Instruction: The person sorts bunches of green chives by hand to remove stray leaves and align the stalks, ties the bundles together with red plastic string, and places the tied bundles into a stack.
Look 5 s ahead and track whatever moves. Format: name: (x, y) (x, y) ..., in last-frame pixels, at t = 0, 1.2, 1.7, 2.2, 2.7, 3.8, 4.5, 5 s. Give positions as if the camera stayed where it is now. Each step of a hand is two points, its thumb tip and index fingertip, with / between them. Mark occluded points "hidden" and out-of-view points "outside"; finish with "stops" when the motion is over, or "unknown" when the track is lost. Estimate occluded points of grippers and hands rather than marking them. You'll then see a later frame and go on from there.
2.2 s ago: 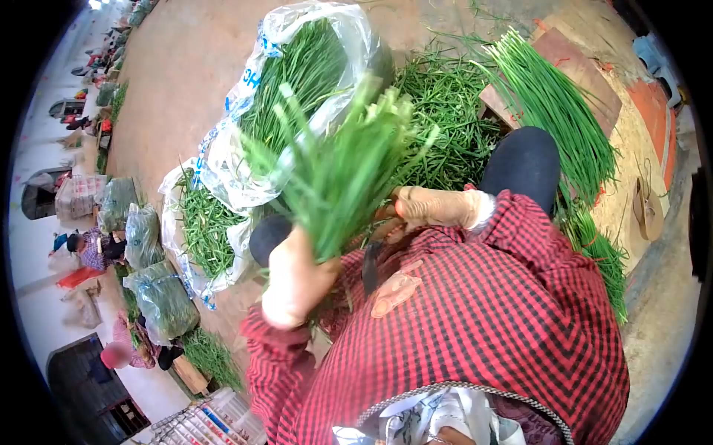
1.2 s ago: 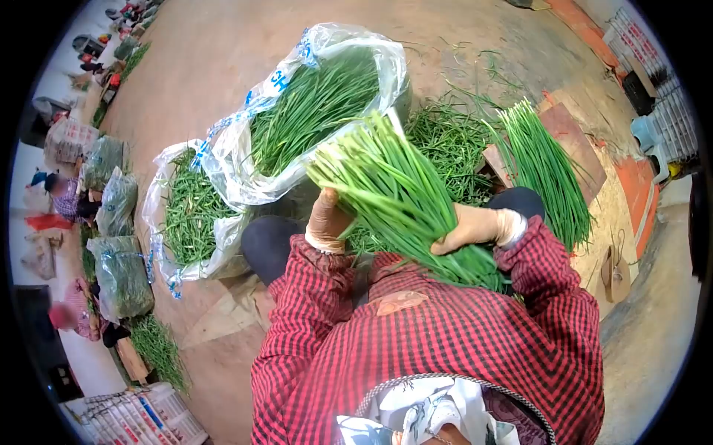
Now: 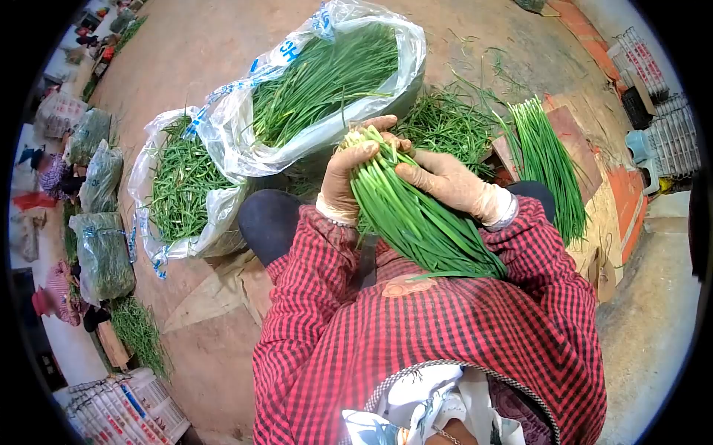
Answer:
handful of trimmed green chives: (414, 214) (435, 216) (434, 210) (399, 198) (332, 166) (366, 196) (417, 196) (512, 131)
left hand: (368, 146)/(393, 119) (384, 149)/(398, 123) (396, 152)/(412, 109) (319, 123)/(330, 109) (241, 132)/(243, 118) (278, 174)/(277, 162) (374, 153)/(374, 138) (543, 95)/(514, 34)
right hand: (401, 167)/(396, 167) (404, 114)/(400, 101) (369, 43)/(361, 43) (390, 183)/(375, 134) (417, 130)/(415, 131) (399, 130)/(389, 121) (441, 108)/(442, 83) (504, 140)/(496, 82)

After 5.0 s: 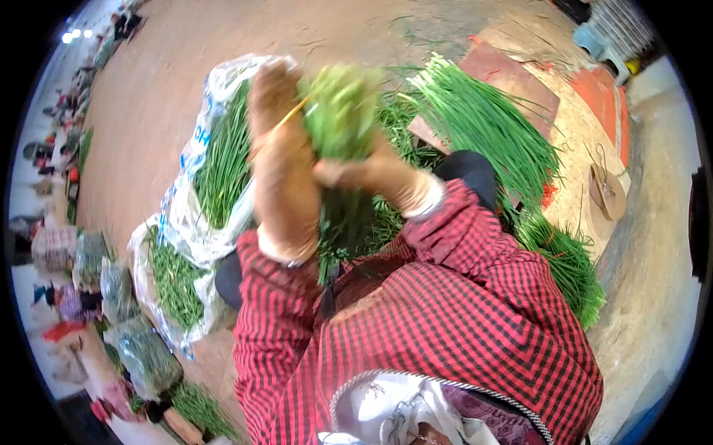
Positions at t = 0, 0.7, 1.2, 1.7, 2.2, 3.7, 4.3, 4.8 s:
handful of trimmed green chives: (343, 150) (500, 127) (502, 122) (486, 123) (477, 118) (517, 55) (473, 106) hidden
red plastic string: hidden hidden hidden hidden hidden hidden (476, 63) (492, 77)
left hand: (288, 130)/(263, 65) (337, 179)/(340, 175) (429, 152)/(424, 133) (409, 175)/(407, 175) (380, 180)/(377, 171) (396, 144)/(393, 141) (444, 124)/(439, 118) (450, 139)/(442, 131)
right hand: (319, 178)/(314, 104) (600, 109)/(590, 99) (592, 108)/(582, 99) (563, 98)/(554, 94) (561, 91)/(550, 83) (504, 61)/(512, 34) (473, 56)/(475, 67) (481, 78)/(489, 82)

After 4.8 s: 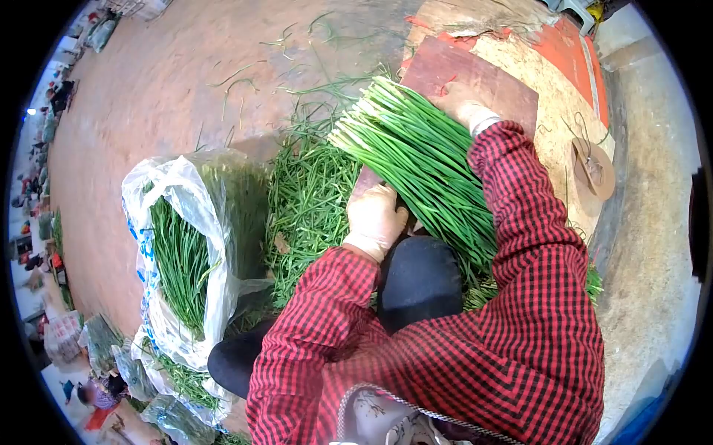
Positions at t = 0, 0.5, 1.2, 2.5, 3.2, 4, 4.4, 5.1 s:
red plastic string: (446, 90) (431, 84) (431, 83) (431, 82) (432, 82) (430, 82) (430, 82) (434, 76)
left hand: (400, 208)/(389, 197) (344, 154)/(338, 144) (381, 133)/(370, 123) (402, 147)/(398, 156) (215, 175)/(230, 176) (299, 162)/(294, 152) (294, 126)/(298, 123) (399, 228)/(386, 208)

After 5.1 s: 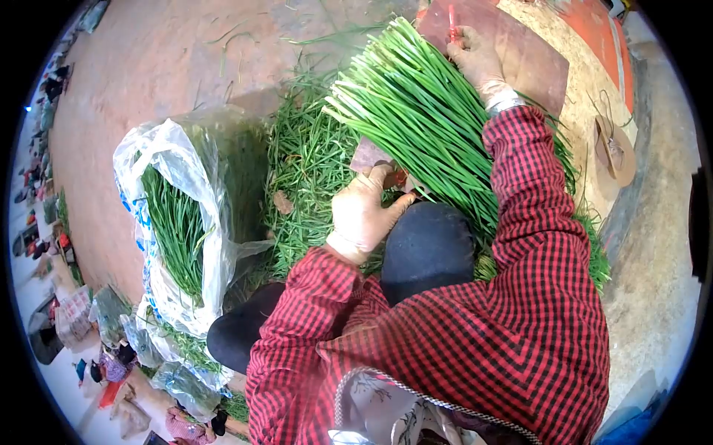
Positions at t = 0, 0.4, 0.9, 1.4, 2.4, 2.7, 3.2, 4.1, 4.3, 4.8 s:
large bundle of green chives: (421, 120) (421, 120) (421, 120) (433, 116) (474, 166) (472, 163) (486, 164) (534, 132) (549, 146) (534, 132)
red plastic string: (453, 28) (443, 28) (438, 39) (458, 37) (419, 137) (418, 134) (418, 138) (466, 123) (462, 130) (448, 125)
left hand: (407, 194)/(392, 171) (380, 180)/(378, 178) (379, 180)/(378, 160) (389, 163)/(391, 155) (416, 157)/(416, 158) (414, 153)/(412, 157) (414, 144)/(410, 149) (398, 116)/(392, 106) (421, 118)/(405, 86) (444, 180)/(427, 96)
right hand: (448, 46)/(450, 40) (444, 44)/(442, 41) (438, 51)/(438, 50) (446, 49)/(443, 53) (425, 125)/(414, 112) (426, 123)/(413, 114) (418, 127)/(416, 117) (493, 102)/(483, 101) (477, 115)/(471, 111) (458, 66)/(455, 66)

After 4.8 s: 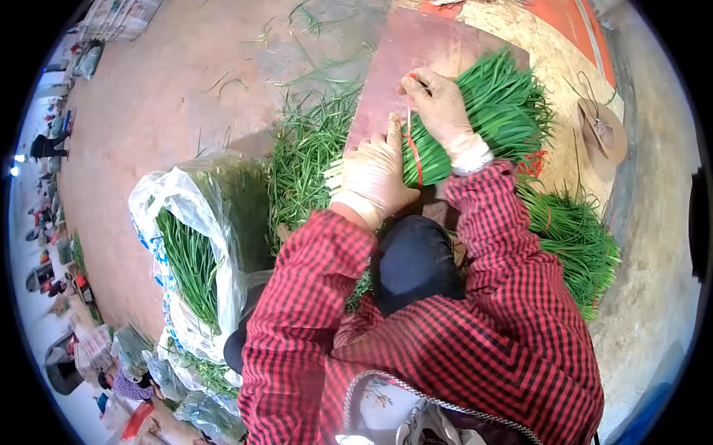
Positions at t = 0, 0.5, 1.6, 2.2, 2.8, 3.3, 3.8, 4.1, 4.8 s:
large bundle of green chives: (457, 131) (432, 3) (436, 113) (456, 121) (574, 188) (551, 307) (538, 292) (546, 261) (546, 261)
red plastic string: (411, 142) (383, 100) (376, 140) (325, 184) (527, 275) (540, 294) (515, 272) hidden hidden
left hand: (414, 193)/(387, 120) (426, 171)/(336, 54) (383, 196)/(353, 155) (384, 185)/(369, 147) (523, 308)/(522, 207) (374, 246)/(373, 219) (341, 229)/(347, 213) (333, 233)/(336, 220) (520, 206)/(533, 180)
right hand: (409, 87)/(409, 87) (409, 189)/(413, 131) (374, 170)/(372, 141) (347, 177)/(346, 170) (602, 236)/(578, 199) (553, 303)/(549, 305) (533, 283)/(514, 291) (535, 239)/(530, 241) (500, 206)/(495, 201)

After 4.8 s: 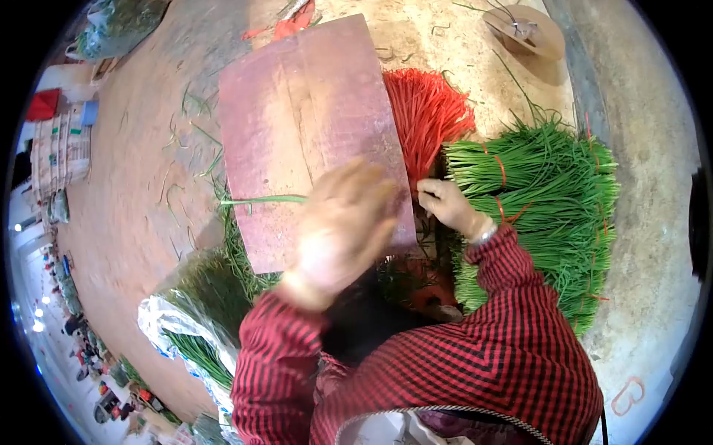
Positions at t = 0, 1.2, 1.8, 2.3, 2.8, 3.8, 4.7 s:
handful of untrimmed green chives: hidden hidden (228, 367) (223, 350) (216, 366) (177, 420) outside
left hand: (388, 222)/(388, 183) (271, 259)/(241, 231) (253, 393)/(261, 389) (255, 402)/(263, 401) (252, 402)/(257, 397) outside/(187, 438) outside
right hand: (420, 199)/(414, 195) (439, 228)/(435, 222) (206, 382)/(190, 379) (253, 386)/(233, 385) (225, 387)/(210, 383) outside/(185, 444) (217, 339)/(197, 325)

